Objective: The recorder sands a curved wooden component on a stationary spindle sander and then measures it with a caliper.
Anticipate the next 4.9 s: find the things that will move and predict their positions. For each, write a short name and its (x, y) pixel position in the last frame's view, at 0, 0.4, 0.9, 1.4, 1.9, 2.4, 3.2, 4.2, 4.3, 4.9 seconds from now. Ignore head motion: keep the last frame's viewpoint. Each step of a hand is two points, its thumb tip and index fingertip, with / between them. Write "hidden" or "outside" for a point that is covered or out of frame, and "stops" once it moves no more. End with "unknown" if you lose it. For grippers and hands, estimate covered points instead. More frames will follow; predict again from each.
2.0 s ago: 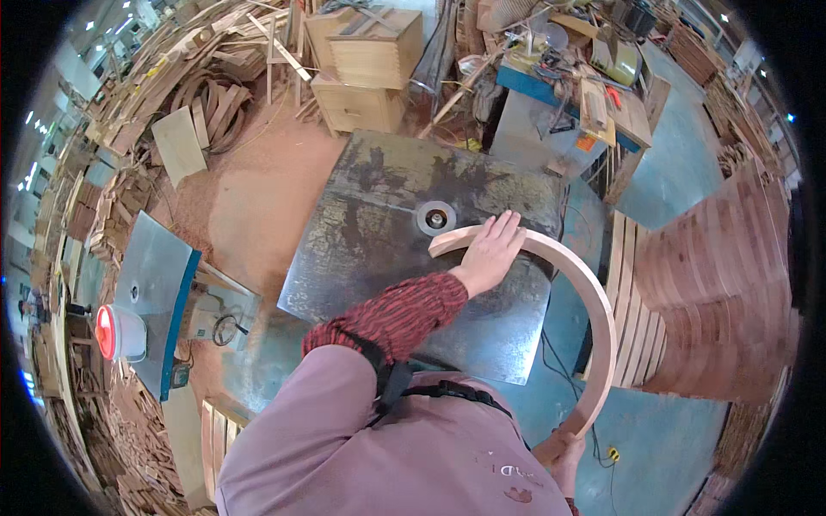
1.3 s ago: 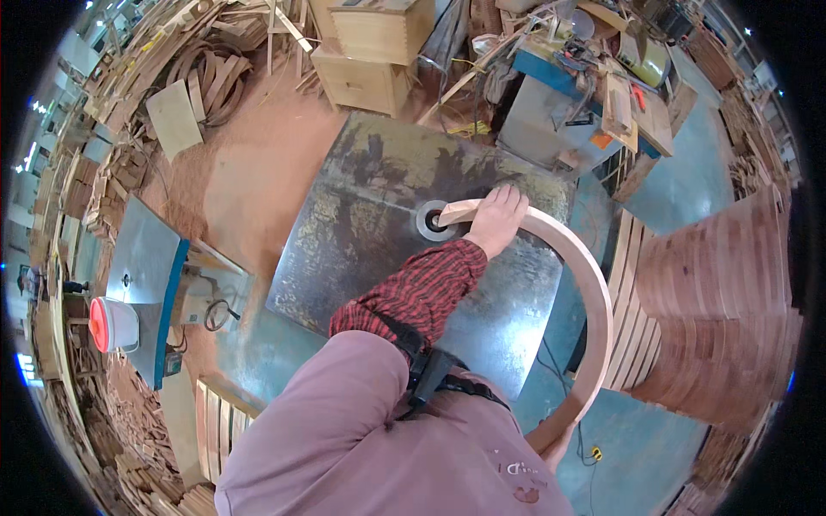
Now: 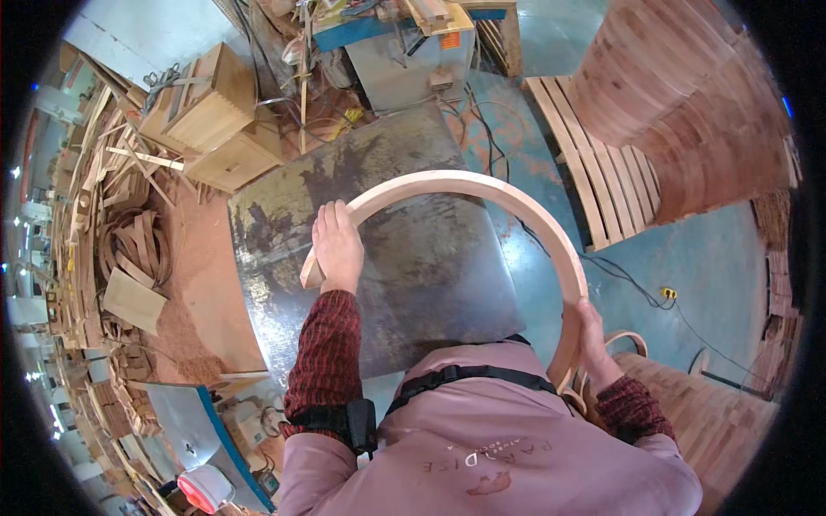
smooth pale curved wooden arc: (503, 193) (494, 196) (460, 199) (412, 209) (340, 230) (288, 259) (280, 266) (232, 272) (223, 267) (168, 308)
left hand: (350, 225)/(339, 201) (342, 236)/(329, 215) (319, 263)/(309, 254) (293, 301)/(285, 299) (270, 338)/(270, 336) (263, 343)/(259, 342) (266, 327)/(260, 333) (235, 374)/(237, 386) (229, 372)/(232, 383) (201, 416)/(203, 421)
right hand: (585, 300)/(569, 306) (580, 294)/(565, 297) (568, 279)/(555, 281) (534, 265)/(528, 267) (488, 235)/(486, 237) (435, 236)/(446, 225) (434, 251)/(447, 233) (352, 230)/(350, 204) (332, 222)/(330, 196) (238, 228)/(250, 229)

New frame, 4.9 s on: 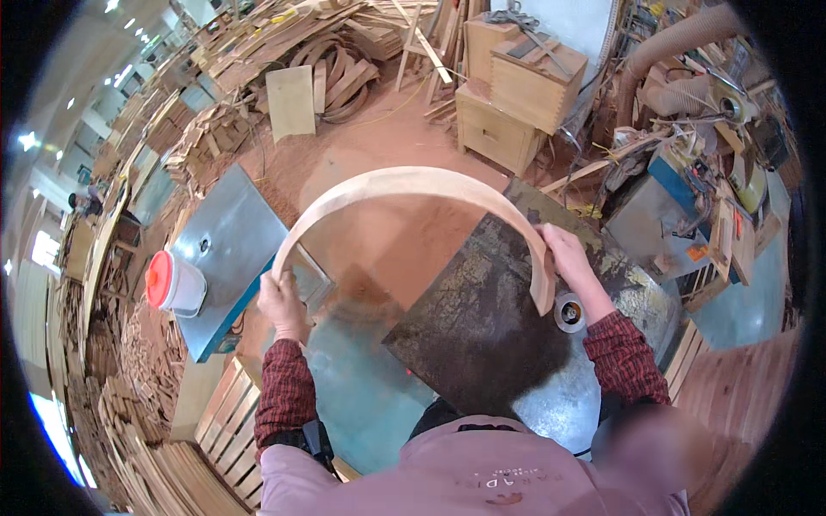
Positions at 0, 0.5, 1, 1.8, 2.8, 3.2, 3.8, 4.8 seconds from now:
smooth pale curved wooden arc: (403, 181) (358, 371) (461, 417) (512, 453) (612, 382) (652, 432) (659, 404) (655, 403)
left hand: (286, 271)/(281, 275) (251, 295)/(246, 282) (420, 461)/(460, 426) (465, 493)/(488, 457) (612, 364)/(610, 350) (609, 363)/(630, 345) (625, 329)/(626, 321) (606, 323)/(606, 312)
right hand: (545, 228)/(536, 232) (410, 404)/(400, 373) (514, 454)/(494, 431) (599, 445)/(616, 420) (615, 476)/(637, 451) (594, 510)/(596, 502) (607, 505)/(597, 495) (613, 495)/(601, 488)

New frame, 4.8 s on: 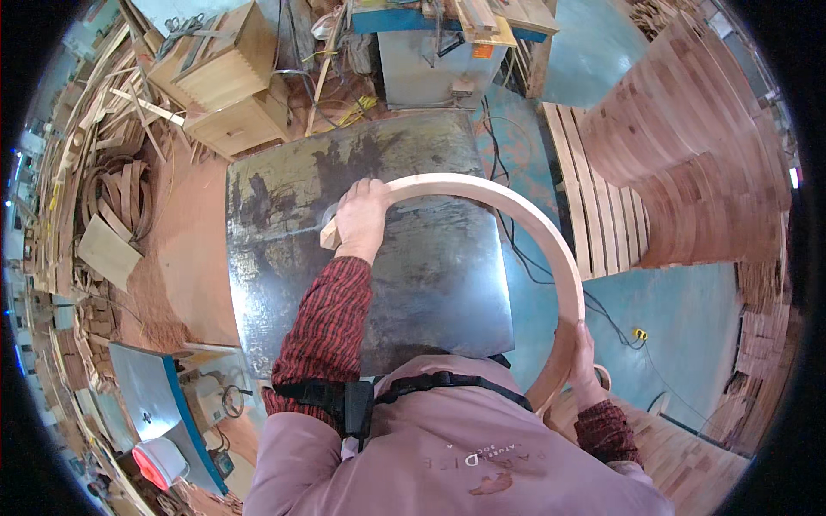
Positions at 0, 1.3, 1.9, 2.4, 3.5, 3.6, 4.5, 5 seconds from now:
smooth pale curved wooden arc: (527, 215) (463, 215) (389, 216) (331, 226) (320, 227) (315, 228) (201, 225) (189, 273)
left hand: (389, 199)/(379, 191) (318, 251)/(305, 248) (270, 298)/(259, 301) (250, 323)/(238, 330) (242, 306)/(231, 318) (238, 313)/(229, 326) (196, 334)/(196, 348) (179, 379)/(179, 384)
right hand: (584, 321)/(566, 323) (553, 296)/(541, 290) (503, 268)/(503, 260) (454, 247)/(458, 241) (475, 295)/(474, 266) (466, 289)/(462, 260) (303, 189)/(288, 172) (247, 216)/(257, 225)

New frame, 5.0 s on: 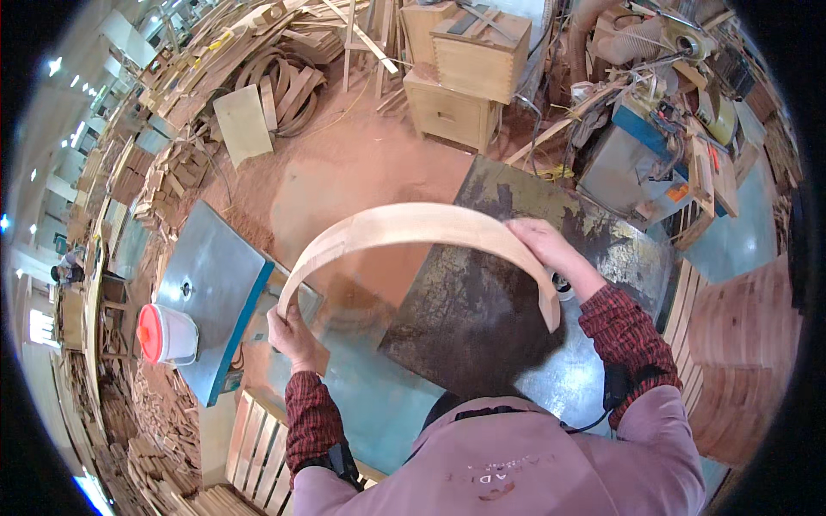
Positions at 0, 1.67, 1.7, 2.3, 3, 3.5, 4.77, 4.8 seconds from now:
smooth pale curved wooden arc: (407, 223) hidden hidden hidden outside outside (477, 510) (477, 510)
left hand: (293, 303)/(287, 306) outside/(659, 511) outside/(657, 514) outside outside/(599, 513) (556, 513)/(552, 512) (568, 489)/(561, 490) (567, 489)/(561, 490)
right hand: (514, 223)/(503, 232) outside outside outside outside/(578, 508) (543, 502)/(545, 495) (481, 484)/(468, 474) (481, 484)/(468, 474)

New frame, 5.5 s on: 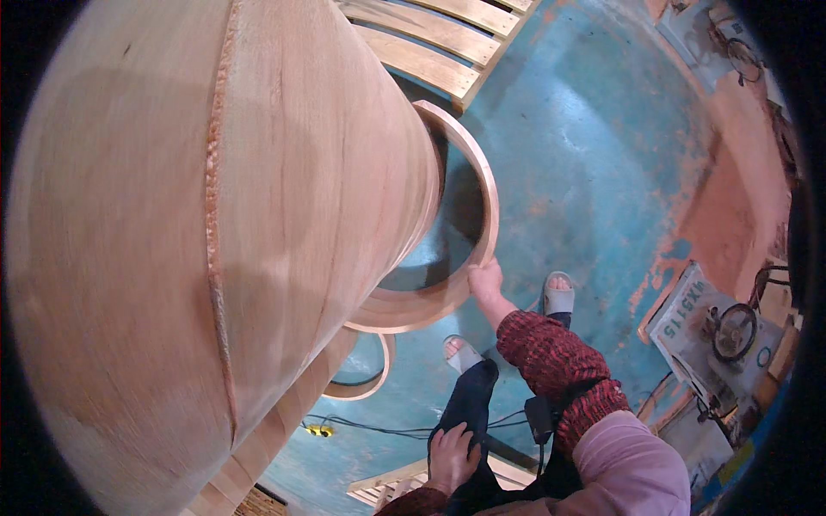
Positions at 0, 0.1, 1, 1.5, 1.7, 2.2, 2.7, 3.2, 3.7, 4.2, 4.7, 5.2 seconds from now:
smooth pale curved wooden arc: (467, 277) (466, 277) (414, 390) stops
left hand: (478, 447)/(471, 433) (478, 448)/(471, 434) (487, 452)/(480, 437) (507, 481)/(499, 474) (524, 469)/(512, 460) (520, 326)/(505, 310) (659, 251)/(643, 231) (791, 272)/(787, 243) (777, 220)/(776, 213) (768, 219)/(760, 218) (733, 307)/(726, 291) (633, 404)/(635, 391)
right hand: (473, 265)/(479, 258) (473, 265)/(480, 260) (542, 360)/(550, 347) (632, 402)/(632, 389) (649, 387)/(642, 375) (650, 411)/(642, 407) (602, 454)/(593, 448) (667, 435)/(665, 436) (612, 424)/(611, 422) (688, 358)/(669, 352) (626, 412)/(614, 403) (458, 472)/(455, 455)

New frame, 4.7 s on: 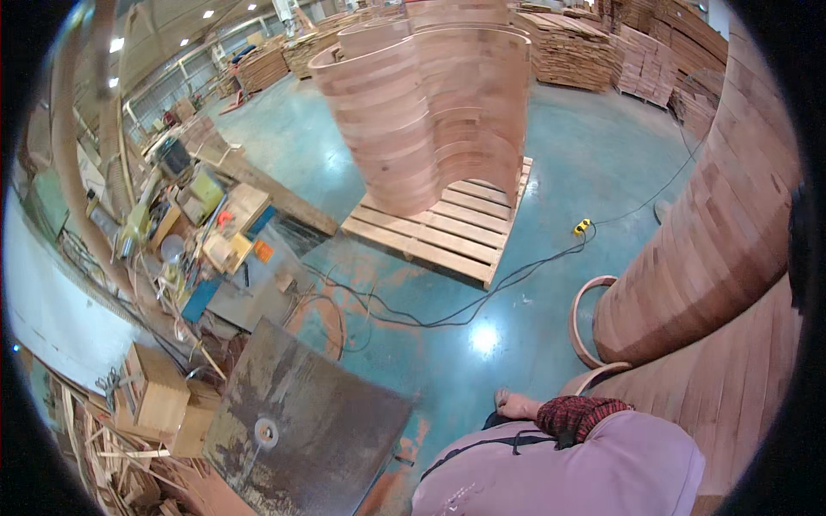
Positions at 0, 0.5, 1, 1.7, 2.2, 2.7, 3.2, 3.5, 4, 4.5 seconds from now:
patchwork laminated curved wooden arc: (458, 13) (458, 13) (458, 13) (458, 13) (458, 13) (458, 13) (458, 13) (456, 3) (450, 5) outside
left hand: (400, 474)/(405, 477) (457, 398)/(449, 400) (465, 283)/(458, 291) (537, 197)/(530, 204) (537, 173)/(533, 181) (539, 164)/(539, 172) (544, 150)/(546, 158) (544, 132)/(547, 140) (555, 143)/(554, 150) (507, 80)/(503, 84)
right hand: (500, 414)/(500, 410) (568, 344)/(568, 348) (576, 294)/(574, 299) (614, 216)/(613, 217) (579, 84)/(577, 85) outside (497, 3)/outside (493, 3)/outside outside outside

